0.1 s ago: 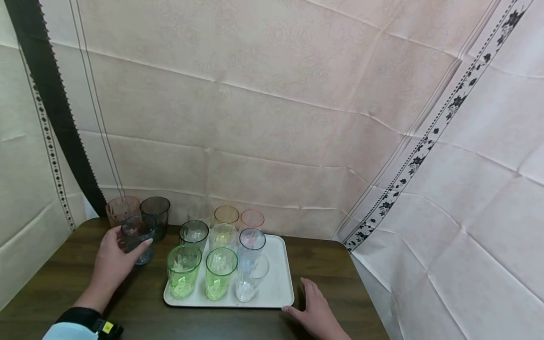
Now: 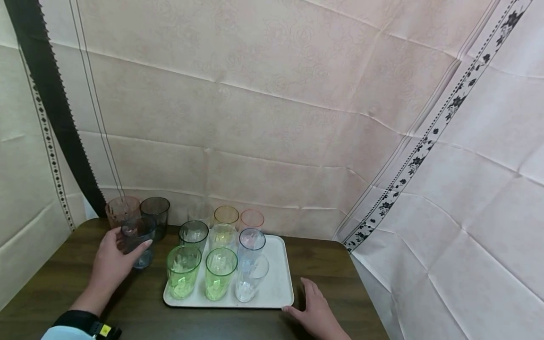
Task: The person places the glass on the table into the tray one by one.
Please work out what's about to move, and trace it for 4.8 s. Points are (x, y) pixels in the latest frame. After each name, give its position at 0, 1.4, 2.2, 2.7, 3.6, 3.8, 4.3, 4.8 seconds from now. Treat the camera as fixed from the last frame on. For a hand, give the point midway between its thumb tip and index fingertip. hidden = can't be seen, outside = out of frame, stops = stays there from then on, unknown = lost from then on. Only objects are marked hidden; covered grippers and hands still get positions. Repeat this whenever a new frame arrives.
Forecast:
blue glass: (139, 242) (148, 261) (200, 276) (222, 284) (228, 286) (237, 285) (269, 285) (285, 278)
left hand: (134, 234) (143, 248) (196, 264) (218, 270) (225, 277) (217, 279) (175, 272) (156, 273)
right hand: (291, 292) (295, 283) (274, 269) (237, 276) (233, 281) (242, 280) (273, 280) (288, 274)

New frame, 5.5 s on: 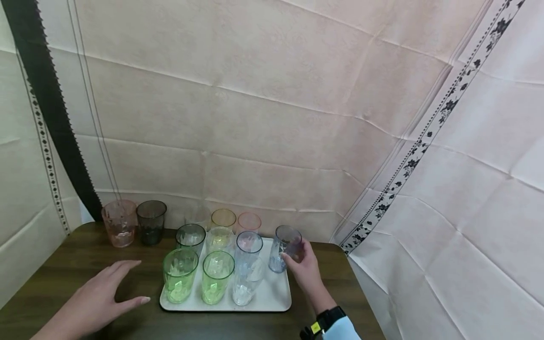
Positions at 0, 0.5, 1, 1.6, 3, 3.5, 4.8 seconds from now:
blue glass: (284, 248) (278, 237) (275, 235) stops
left hand: (143, 280) (141, 283) (138, 283) (138, 284) (110, 250) (103, 237) (110, 216)
right hand: (285, 246) (280, 235) (276, 233) (274, 234) (290, 271) (291, 296) (294, 298)

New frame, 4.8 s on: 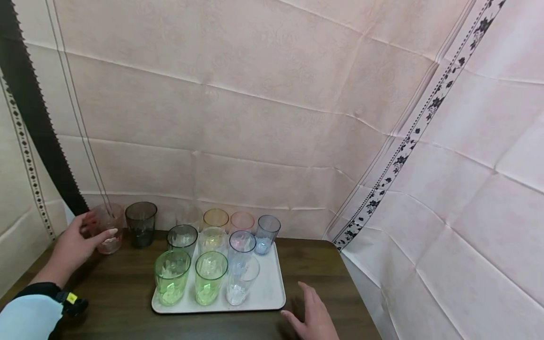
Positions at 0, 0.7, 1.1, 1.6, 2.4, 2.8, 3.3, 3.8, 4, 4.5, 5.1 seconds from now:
pink glass: (107, 229) (99, 229) (126, 232) (185, 257) (230, 275) (231, 277) (256, 272) (281, 271) (284, 271) (284, 261) (274, 252)
left hand: (98, 219) (95, 217) (121, 219) (183, 242) (228, 263) (224, 266) (187, 265) (145, 274) (140, 279) (137, 285) (133, 288)
right hand: (289, 296) (290, 291) (289, 283) (262, 270) (234, 269) (235, 271) (259, 267) (283, 267) (286, 266) (284, 256) (275, 248)

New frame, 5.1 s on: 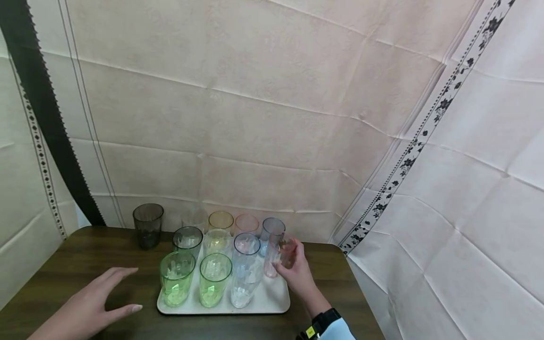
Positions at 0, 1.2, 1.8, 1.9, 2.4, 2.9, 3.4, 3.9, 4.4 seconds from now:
left hand: (139, 288) (136, 289) (136, 289) (136, 290) (133, 286) (132, 253) (140, 220) (145, 217) (139, 222)
right hand: (279, 251) (272, 254) (272, 254) (272, 254) (278, 260) (290, 274) (290, 279) stops

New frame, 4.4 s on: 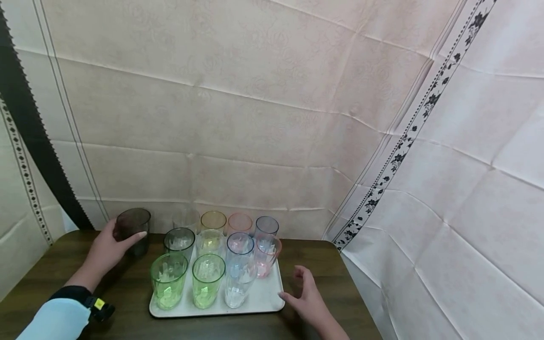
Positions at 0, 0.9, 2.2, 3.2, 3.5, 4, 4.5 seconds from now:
dark gray glass: (134, 232) (110, 249) (173, 302) (221, 308) (222, 308) (226, 310) (255, 306)
left hand: (129, 224) (110, 241) (173, 290) (220, 303) (220, 304) (208, 303) (162, 311)
right hand: (286, 279) (290, 277) (269, 291) (225, 308) (225, 308) (229, 310) (257, 305)

